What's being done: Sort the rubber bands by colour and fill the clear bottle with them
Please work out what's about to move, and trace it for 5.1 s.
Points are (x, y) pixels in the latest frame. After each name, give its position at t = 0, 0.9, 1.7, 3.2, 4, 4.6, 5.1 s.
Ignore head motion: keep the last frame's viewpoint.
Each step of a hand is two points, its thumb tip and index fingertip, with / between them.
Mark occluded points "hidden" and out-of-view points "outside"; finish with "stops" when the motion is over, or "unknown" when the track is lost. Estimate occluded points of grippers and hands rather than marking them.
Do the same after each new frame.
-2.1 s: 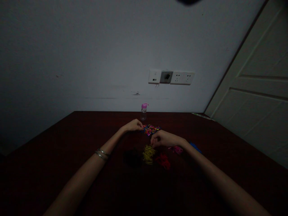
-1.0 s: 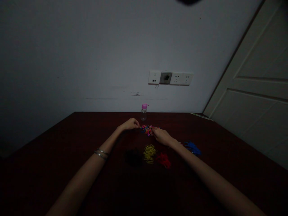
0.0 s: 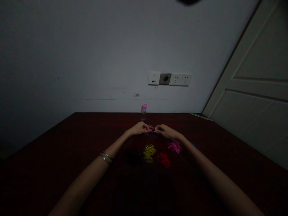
blue rubber band: hidden hidden hidden hidden (170, 131) (179, 135) (180, 136)
left hand: (150, 132)/(149, 134) (140, 128)/(141, 129) (140, 131)/(142, 131) (151, 135)/(152, 135) (151, 132)/(150, 132) (149, 127)/(151, 128) (146, 126)/(146, 127)
right hand: (156, 132)/(156, 133) (134, 153)/(131, 153) (160, 132)/(157, 131) (160, 128)/(159, 130) (172, 130)/(169, 132) (180, 134)/(177, 135) (182, 136)/(179, 137)

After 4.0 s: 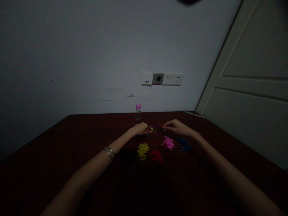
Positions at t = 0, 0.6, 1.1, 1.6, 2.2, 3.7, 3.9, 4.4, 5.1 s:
blue rubber band: (163, 130) (172, 132) (173, 134) (175, 135) (182, 136) hidden hidden hidden hidden
yellow rubber band: hidden hidden hidden hidden hidden (152, 130) (152, 130) (149, 129) (148, 135)
left hand: (146, 131)/(145, 132) (144, 126)/(146, 128) (140, 125)/(141, 126) (146, 124)/(147, 125) (177, 137)/(179, 137) (137, 132)/(137, 133) (142, 131)/(144, 127) (147, 132)/(150, 130) (142, 126)/(144, 124)
right hand: (165, 128)/(163, 130) (173, 131)/(170, 133) (174, 133)/(172, 135) (176, 134)/(174, 134) (186, 136)/(181, 136) (155, 130)/(155, 132) (152, 130)/(154, 132) (151, 131)/(151, 132) (149, 135)/(149, 137)

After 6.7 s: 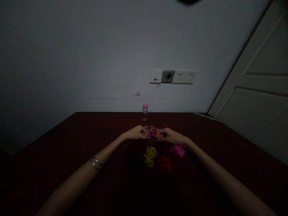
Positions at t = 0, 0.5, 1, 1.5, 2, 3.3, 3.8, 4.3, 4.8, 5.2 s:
left hand: (145, 139)/(147, 140) (141, 132)/(141, 132) (139, 131)/(139, 130) (139, 129)/(140, 130) (142, 129)/(143, 128) (143, 130)/(144, 128) (140, 133)/(141, 132) (139, 131)/(140, 132) (141, 130)/(142, 131) (142, 132)/(143, 133)
right hand: (161, 141)/(156, 141) (165, 133)/(161, 132) (160, 131)/(159, 131) (161, 129)/(159, 131) (163, 129)/(162, 127) (157, 145)/(154, 146) (167, 134)/(163, 134) (165, 135)/(162, 135) (165, 133)/(164, 134) (177, 135)/(177, 134)

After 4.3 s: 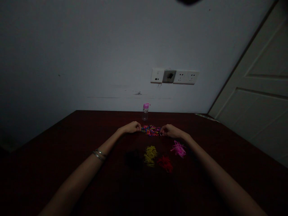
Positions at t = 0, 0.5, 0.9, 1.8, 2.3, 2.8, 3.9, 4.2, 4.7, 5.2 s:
black rubber band: hidden hidden (176, 135) (139, 156) hidden hidden hidden hidden hidden hidden
left hand: (139, 131)/(140, 132) (141, 130)/(142, 130) (142, 131)/(143, 132) (142, 131)/(143, 132) (150, 131)/(150, 132) (197, 147)/(201, 147) (144, 130)/(146, 131) (140, 130)/(142, 130) (148, 132)/(149, 132) (148, 127)/(149, 129)
right hand: (165, 135)/(162, 135) (165, 133)/(164, 134) (178, 135)/(177, 135) (143, 156)/(140, 157) (158, 147)/(156, 147) (197, 123)/(196, 123) (158, 132)/(156, 131) (162, 132)/(159, 131) (162, 129)/(159, 129) unknown

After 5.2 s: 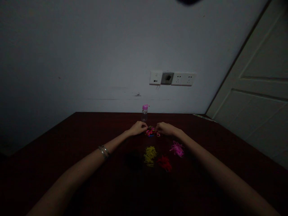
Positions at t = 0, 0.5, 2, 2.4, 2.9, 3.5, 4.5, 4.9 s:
blue rubber band: hidden hidden hidden hidden hidden hidden (184, 136) (190, 141)
left hand: (148, 128)/(148, 130) (146, 126)/(146, 128) (144, 125)/(146, 127) (144, 126)/(144, 127) (148, 136)/(149, 136) (145, 132)/(146, 132) (138, 133)/(139, 133) (139, 135)/(140, 134)

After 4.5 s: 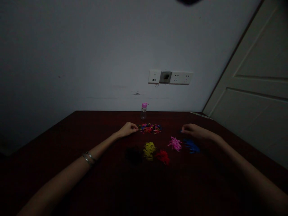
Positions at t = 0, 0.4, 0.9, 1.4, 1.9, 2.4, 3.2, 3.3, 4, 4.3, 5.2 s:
pile of mixed-colour rubber bands: (150, 128) (150, 128) (150, 128) (150, 128) (149, 127) (145, 127) (143, 128) (143, 128) (146, 129) (155, 130) (157, 129)
blue rubber band: (181, 132) (187, 137) hidden hidden hidden hidden hidden hidden hidden hidden hidden
pink rubber band: hidden hidden (143, 129) (170, 136) hidden hidden hidden hidden hidden hidden hidden
red rubber band: hidden hidden hidden hidden hidden hidden hidden hidden (152, 127) (167, 128) (168, 147)
left hand: (138, 130)/(138, 131) (138, 132)/(140, 132) (142, 131)/(143, 132) (169, 135)/(169, 134) (145, 134)/(143, 134) (140, 131)/(140, 133) (137, 129)/(137, 130) (137, 129)/(137, 130) (138, 131)/(138, 131) (151, 132)/(152, 132) (151, 135)/(153, 134)
right hand: (181, 132)/(183, 134) (190, 137)/(187, 138) (180, 132)/(178, 134) (182, 130)/(179, 130) (154, 135)/(153, 133) (149, 131)/(150, 131) (150, 128)/(150, 129) (150, 128)/(150, 129) (153, 127)/(154, 127) (168, 129)/(168, 129) (172, 147)/(169, 145)

